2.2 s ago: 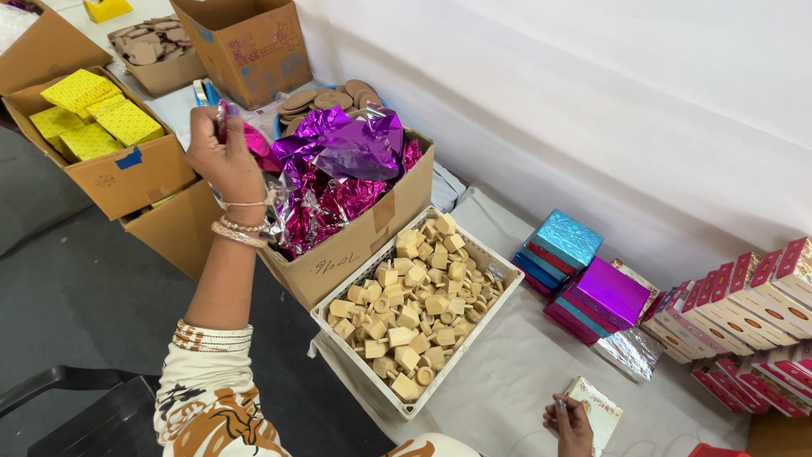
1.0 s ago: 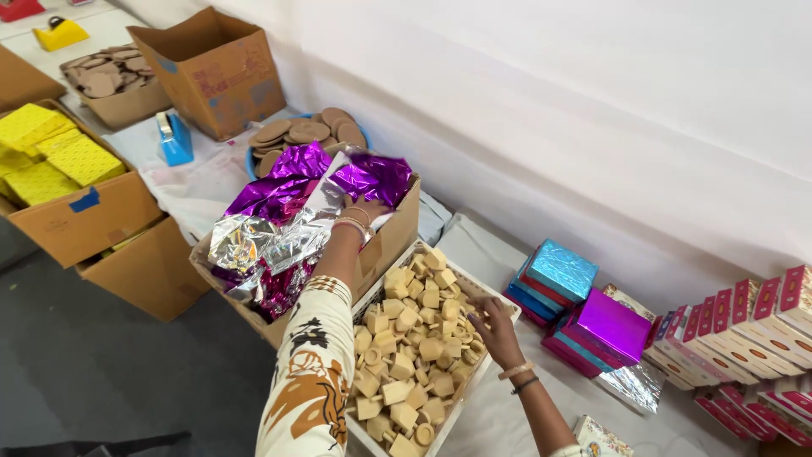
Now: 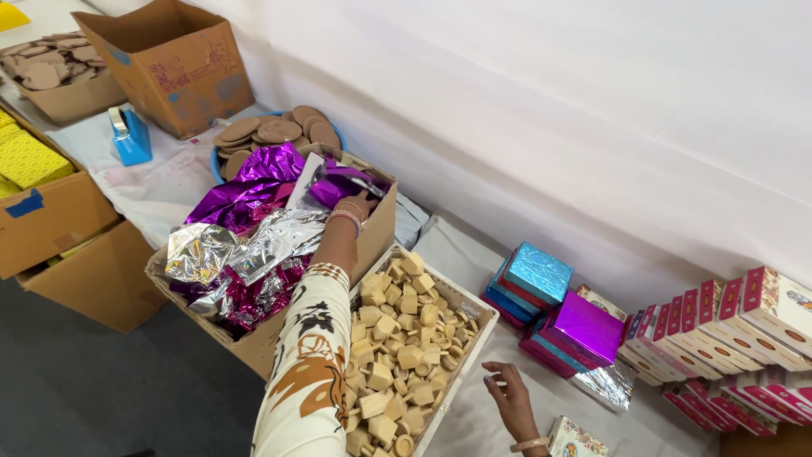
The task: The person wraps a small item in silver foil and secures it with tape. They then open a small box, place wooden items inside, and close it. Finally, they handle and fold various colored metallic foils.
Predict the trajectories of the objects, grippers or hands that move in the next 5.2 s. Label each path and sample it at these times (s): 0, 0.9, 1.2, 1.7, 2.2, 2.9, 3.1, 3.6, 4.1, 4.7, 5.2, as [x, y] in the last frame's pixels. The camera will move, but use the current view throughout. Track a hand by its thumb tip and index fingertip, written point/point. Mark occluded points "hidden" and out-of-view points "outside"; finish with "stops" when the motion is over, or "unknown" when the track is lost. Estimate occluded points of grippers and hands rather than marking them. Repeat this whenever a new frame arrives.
large purple and silver foil sheet: [245, 248] [280, 197] [243, 164] [176, 153] [118, 130] [145, 162] [101, 153] [302, 230] [320, 219] [321, 247] [344, 260]
crumpled pink foil sheet: [264, 294] [264, 294] [264, 294] [264, 294] [264, 294] [264, 294] [264, 294] [333, 293] [364, 293] [353, 287] [334, 280]
left hand: [372, 212]/[373, 197] [217, 224]/[205, 216] [193, 189]/[174, 197] [200, 226]/[113, 202] [168, 214]/[154, 235] [226, 264]/[195, 250] [210, 254]/[188, 272] [352, 290]/[355, 278] [308, 292]/[285, 246] [278, 303]/[288, 286] [347, 308]/[354, 299]
right hand: [485, 379]/[483, 366] [507, 386]/[506, 374] [486, 350]/[483, 341] [467, 360]/[463, 349] [484, 376]/[481, 367] [410, 329]/[405, 320] [360, 315]/[353, 295] [361, 237]/[364, 224] [410, 260]/[405, 248] [448, 298]/[463, 287] [418, 294]/[396, 280]

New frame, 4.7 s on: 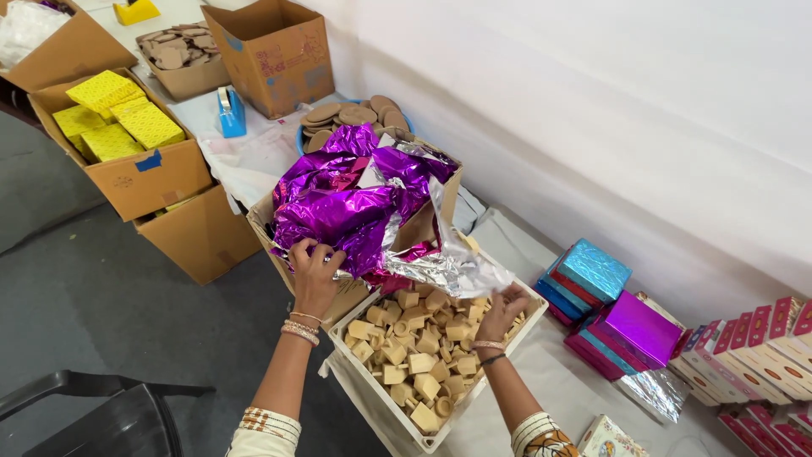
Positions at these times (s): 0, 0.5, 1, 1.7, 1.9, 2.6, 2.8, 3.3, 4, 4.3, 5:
large purple and silver foil sheet: [368, 228] [395, 244] [477, 303] [516, 379] [535, 388] [598, 417] [600, 416] [653, 440] [572, 397] [558, 384] [540, 359]
torn magenta and silver foil piece: hidden hidden hidden hidden hidden [462, 352] [469, 358] [576, 391] [540, 451] stops
crumpled pink foil sheet: [400, 264] [384, 256] [366, 247] [371, 245] [366, 255] [386, 259] stops
left hand: [330, 270]/[341, 255] [393, 282]/[401, 275] [455, 353]/[455, 334] [347, 244]/[338, 242] [327, 239]/[324, 242] [459, 359]/[475, 344] [469, 370]/[482, 358] [534, 441]/[542, 436] [448, 386]/[453, 383] [535, 440]/[537, 386] [532, 419]/[503, 359]
right hand: [487, 290]/[503, 281] [461, 279]/[438, 265] [514, 342]/[509, 323] [565, 412]/[553, 395] [584, 427]/[569, 408] outside/[629, 433] outside/[632, 434] outside [619, 454]/[600, 429] [586, 424]/[572, 398] [548, 374]/[537, 351]

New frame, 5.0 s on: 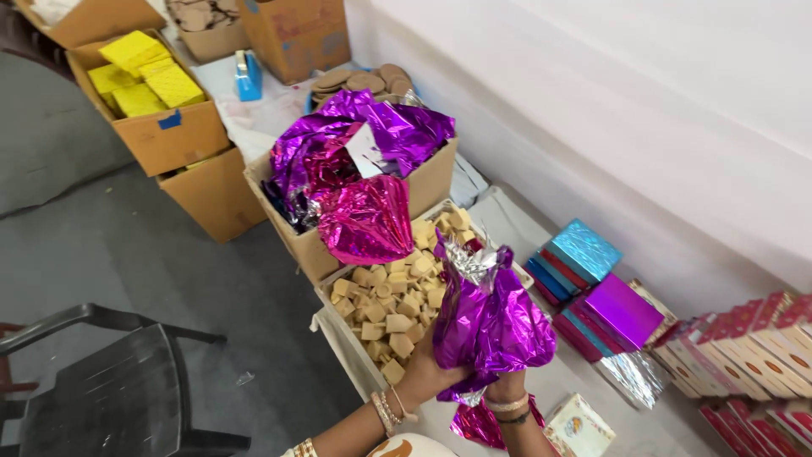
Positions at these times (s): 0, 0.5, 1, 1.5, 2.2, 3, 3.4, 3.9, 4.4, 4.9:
large purple and silver foil sheet: [490, 317] [409, 193] [432, 180] [266, 81] [274, 107] [262, 135] [248, 150] [351, 216] [351, 216] hidden
torn magenta and silver foil piece: [482, 423] [482, 423] [482, 423] [482, 423] [482, 423] [482, 423] [473, 381] [469, 351] [502, 401] [524, 403]
crumpled pink foil sheet: [365, 220] [365, 220] [365, 220] [353, 230] [343, 177] [337, 172] stops
left hand: [475, 372]/[456, 316] [390, 244]/[380, 201] [405, 246]/[384, 192] [289, 171]/[247, 131] [285, 175]/[263, 158] [290, 191]/[271, 184] [294, 221]/[285, 165] [332, 211]/[338, 201] [482, 376]/[487, 361] [511, 389]/[518, 384]
right hand: [505, 339]/[498, 318] [460, 228]/[438, 212] [437, 215]/[418, 200] [383, 284]/[392, 252] [307, 217]/[319, 214] [362, 231]/[364, 214] [475, 352]/[481, 338] [511, 390]/[524, 379] [554, 403]/[554, 400] [612, 437]/[588, 407]

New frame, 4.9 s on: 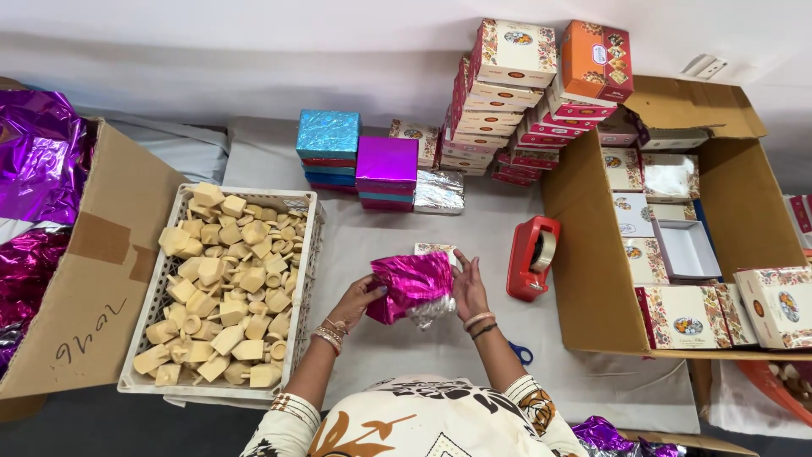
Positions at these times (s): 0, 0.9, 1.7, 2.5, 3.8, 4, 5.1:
torn magenta and silver foil piece: [412, 287] [405, 304] [412, 304] [412, 295] [445, 308] [445, 308] [414, 295]
left hand: [387, 292]/[393, 280] [376, 287]/[374, 273] [405, 308]/[382, 277] [315, 292]/[308, 276] [401, 367]/[421, 355] [391, 368]/[401, 353] [327, 282]/[332, 296]
right hand: [474, 257]/[451, 248] [435, 274]/[432, 272] [444, 289]/[438, 286] [498, 317]/[497, 291] [484, 252]/[489, 250] [495, 245]/[502, 252] [506, 252]/[508, 253]

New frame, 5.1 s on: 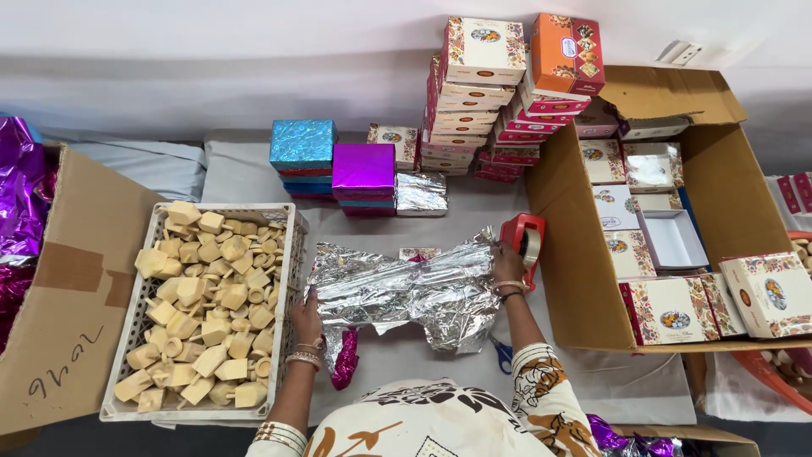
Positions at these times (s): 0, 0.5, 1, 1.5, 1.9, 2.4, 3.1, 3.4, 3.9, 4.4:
torn magenta and silver foil piece: [403, 294] [418, 281] [499, 355] outside outside outside outside outside outside outside
blue and silver foil piece: hidden outside outside outside outside outside outside outside [617, 442] [495, 348]
left hand: [314, 289]/[320, 302] [361, 300]/[365, 281] [461, 359]/[467, 358] [468, 350]/[473, 351] [457, 361]/[462, 363] outside [548, 405]/[571, 400] [523, 363]/[543, 345] [485, 338]/[523, 318] [410, 313]/[435, 287]
right hand: [493, 245]/[495, 246] [476, 265]/[468, 258] [538, 382]/[548, 364] outside outside outside/[595, 456] outside outside outside [511, 338]/[510, 326]

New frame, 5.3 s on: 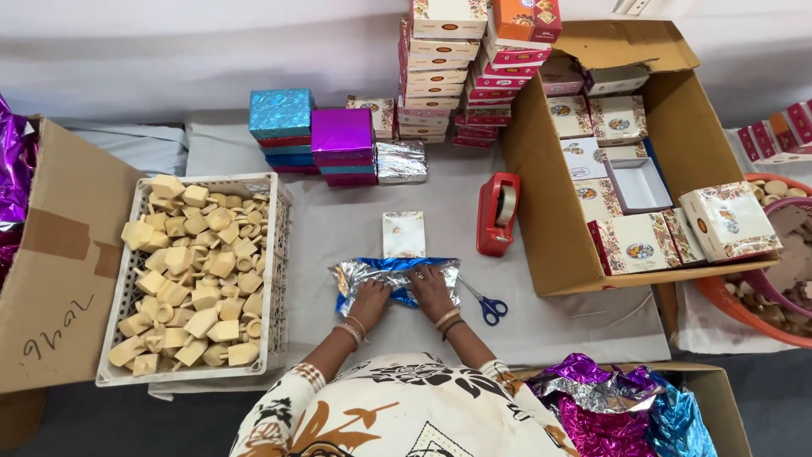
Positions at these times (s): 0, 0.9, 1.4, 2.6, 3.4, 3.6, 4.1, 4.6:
blue and silver foil piece: [395, 281] [387, 294] [388, 292] [382, 255] [383, 250] [385, 250] [391, 248] [396, 241]
left hand: [391, 305]/[390, 289] [390, 299]/[391, 295] [394, 304]/[391, 300] [389, 277]/[394, 275] [390, 267]/[386, 265] [392, 268]/[386, 266] [396, 267]/[394, 260] [395, 267]/[392, 263]
right hand: [410, 287]/[406, 274] [405, 290]/[403, 283] [404, 292]/[401, 286] [403, 260]/[402, 253] [397, 271]/[399, 239] [402, 268]/[404, 237] [406, 267]/[410, 235] [404, 255]/[409, 226]

